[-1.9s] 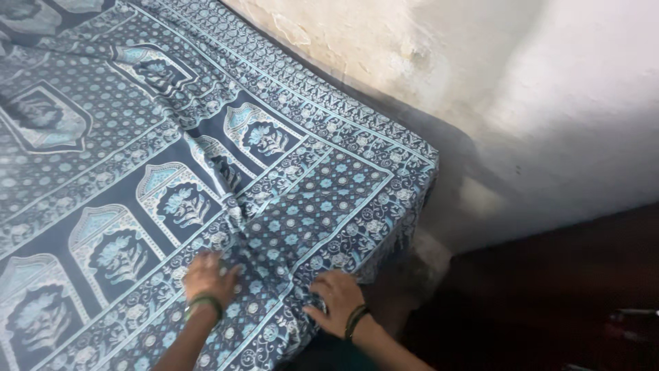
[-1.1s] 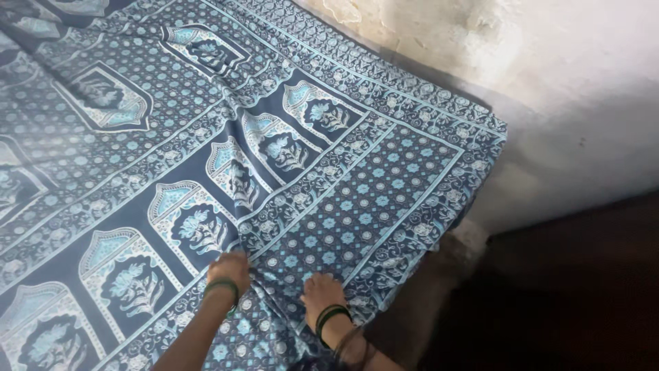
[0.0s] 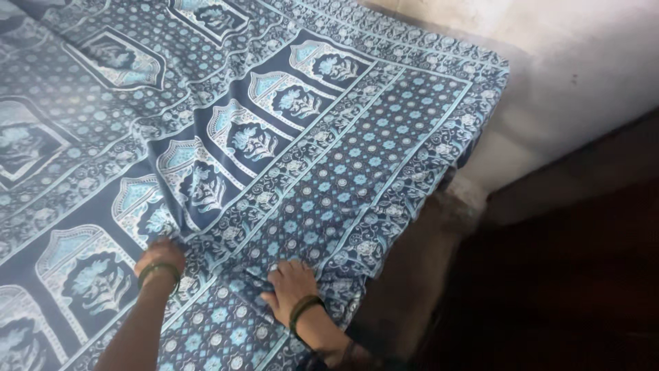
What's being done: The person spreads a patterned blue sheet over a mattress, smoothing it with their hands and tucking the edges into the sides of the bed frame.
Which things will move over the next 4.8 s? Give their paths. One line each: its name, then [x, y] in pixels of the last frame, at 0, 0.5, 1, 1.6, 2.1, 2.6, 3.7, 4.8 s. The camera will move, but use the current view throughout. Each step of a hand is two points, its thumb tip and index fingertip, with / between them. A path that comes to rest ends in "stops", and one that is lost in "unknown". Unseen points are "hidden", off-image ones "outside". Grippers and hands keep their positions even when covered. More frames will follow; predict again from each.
blue patterned bedsheet: [211, 160] [196, 170] [169, 184] [111, 234] [99, 259] [69, 314] [43, 346] [43, 310]
left hand: [181, 246]/[166, 247] [177, 277]/[171, 274] [146, 296]/[119, 297] [83, 359]/[47, 369] outside outside/[116, 337] outside outside
right hand: [265, 301]/[274, 285] [265, 323]/[270, 314] outside/[230, 362] outside outside outside outside outside

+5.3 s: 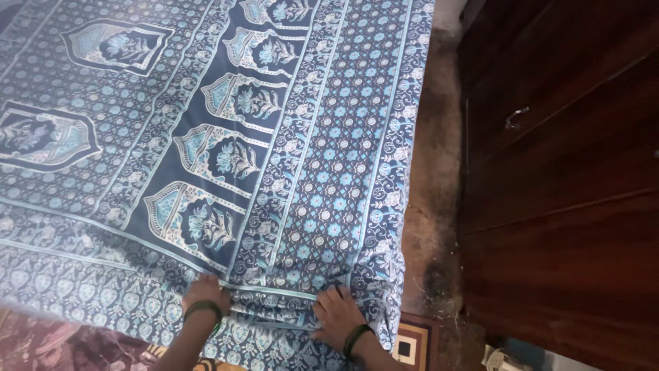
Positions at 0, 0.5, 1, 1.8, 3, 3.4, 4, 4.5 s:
blue patterned bedsheet: [221, 165] [216, 171] [200, 132] [181, 152] [187, 155] [173, 148] [177, 125] [179, 110]
left hand: [227, 294]/[214, 285] [216, 308]/[223, 300] [215, 309]/[224, 300] [136, 327]/[143, 319] [144, 208]/[126, 187] [64, 169]/[18, 168] [38, 198]/outside [11, 222]/[5, 225]
right hand: [313, 326]/[317, 307] [324, 331]/[325, 329] [326, 329]/[329, 312] [338, 360]/[348, 346] [196, 208]/[218, 183] [167, 204]/[172, 177] [129, 225]/[139, 200] [149, 231]/[166, 201]

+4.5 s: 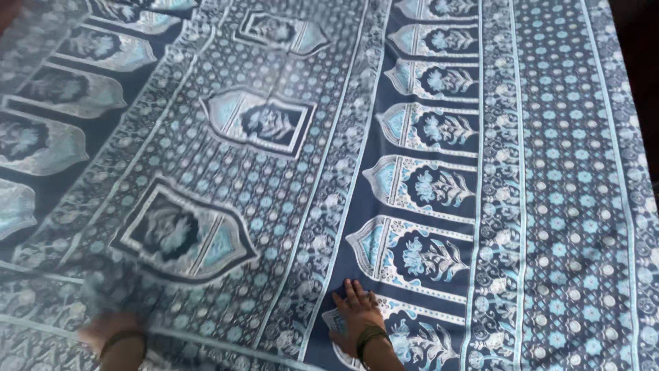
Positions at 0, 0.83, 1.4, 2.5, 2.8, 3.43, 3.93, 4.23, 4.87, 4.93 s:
blue patterned bedsheet: [324, 180] [292, 149] [248, 143] [217, 117] [214, 117] [178, 115] [168, 112] [150, 104] [139, 105] [128, 97]
left hand: [129, 320]/[118, 323] [245, 227]/[240, 208] [93, 220]/[64, 212] [85, 190]/[60, 176] [90, 189]/[65, 177] [95, 188]/[73, 177] [97, 186]/[79, 178] [97, 188]/[79, 179] [88, 179]/[68, 166] [79, 172]/[50, 150]
right hand: [330, 338]/[334, 294] [263, 227]/[280, 207] [302, 213]/[330, 207] [236, 174]/[257, 153] [237, 175]/[259, 155] [55, 151]/[75, 125] [273, 104]/[303, 105] [56, 106]/[72, 92] [141, 124]/[162, 104] [138, 123]/[158, 103]

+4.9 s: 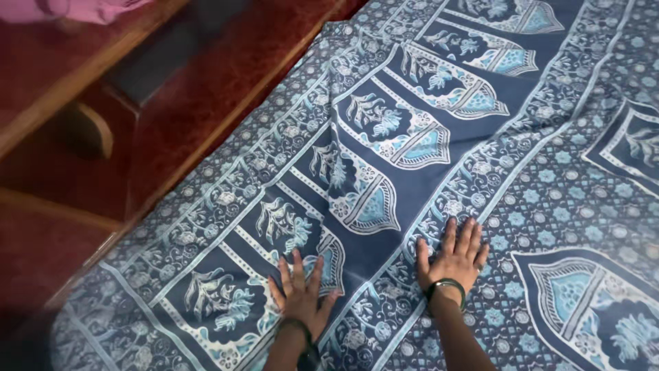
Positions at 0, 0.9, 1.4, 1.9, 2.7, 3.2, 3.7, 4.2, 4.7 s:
blue patterned bedsheet: [427, 206] [402, 189] [395, 196] [412, 189] [444, 161] [469, 148] [465, 142] [419, 188] [431, 266]
left hand: [340, 290]/[321, 253] [187, 188]/[177, 184] [184, 211]/[177, 204] [144, 208]/[138, 204] [242, 96]/[230, 95] [271, 99]/[259, 92] [375, 230]/[394, 202] [302, 140]/[289, 111] [326, 264]/[311, 230]
right hand: [420, 240]/[455, 218] [426, 242]/[458, 220] [423, 241]/[456, 220] [422, 241]/[455, 218] [419, 247]/[451, 222] [416, 251]/[451, 226] [418, 249]/[453, 224] [420, 242]/[454, 220] [449, 287]/[462, 264]

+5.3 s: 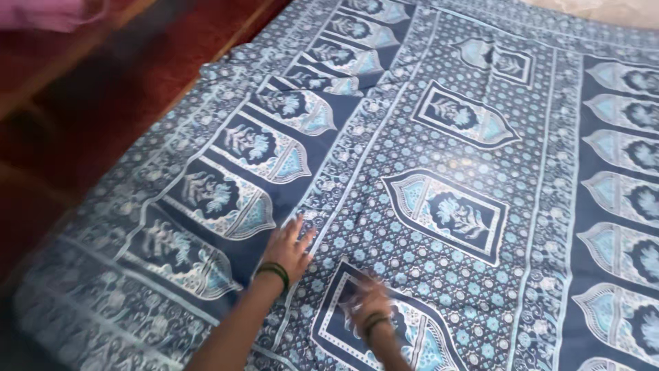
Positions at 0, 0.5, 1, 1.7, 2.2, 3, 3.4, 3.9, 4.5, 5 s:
blue patterned bedsheet: [386, 191] [379, 175] [377, 164] [360, 120] [355, 84] [339, 114] [331, 132] [340, 130] [345, 110] [321, 158]
left hand: [311, 255]/[313, 228] [304, 207]/[310, 182] [281, 181]/[280, 141] [288, 145]/[266, 122] [291, 131]/[256, 112] [254, 122]/[243, 111] [224, 143]/[223, 141] [234, 117]/[235, 115] [236, 125]/[235, 124] [258, 122]/[256, 109]
right hand: [344, 305]/[349, 278] [302, 289]/[317, 261] [309, 297]/[319, 277] [333, 198]/[335, 177] [327, 109]/[353, 88] [325, 156]/[350, 127] [318, 168]/[355, 137] [318, 176]/[353, 145] [319, 147]/[341, 127] [321, 151]/[339, 135]

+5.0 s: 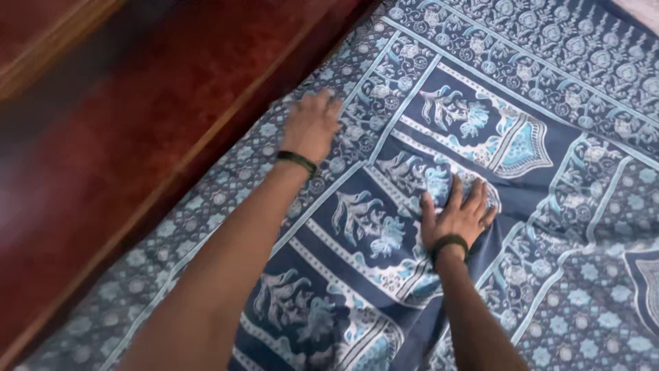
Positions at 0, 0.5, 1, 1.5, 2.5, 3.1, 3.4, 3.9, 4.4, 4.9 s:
blue patterned bedsheet: [422, 211] [400, 211] [395, 190] [403, 242] [429, 233] [441, 230] [438, 233] [420, 217] [431, 219] [439, 206]
left hand: [335, 126]/[336, 104] [324, 107]/[330, 90] [330, 90]/[322, 76] [341, 181]/[321, 140] [347, 172]/[348, 131] [347, 170]/[348, 130] [348, 169]/[350, 130] [417, 289]/[421, 234] [286, 136]/[268, 123] [287, 100]/[281, 104]
right hand: [424, 196]/[460, 176] [437, 130]/[447, 128] [428, 117]/[435, 117] [387, 202]/[405, 168] [342, 304]/[336, 261] [415, 273]/[412, 235] [427, 218]/[440, 182] [427, 205]/[440, 171] stops

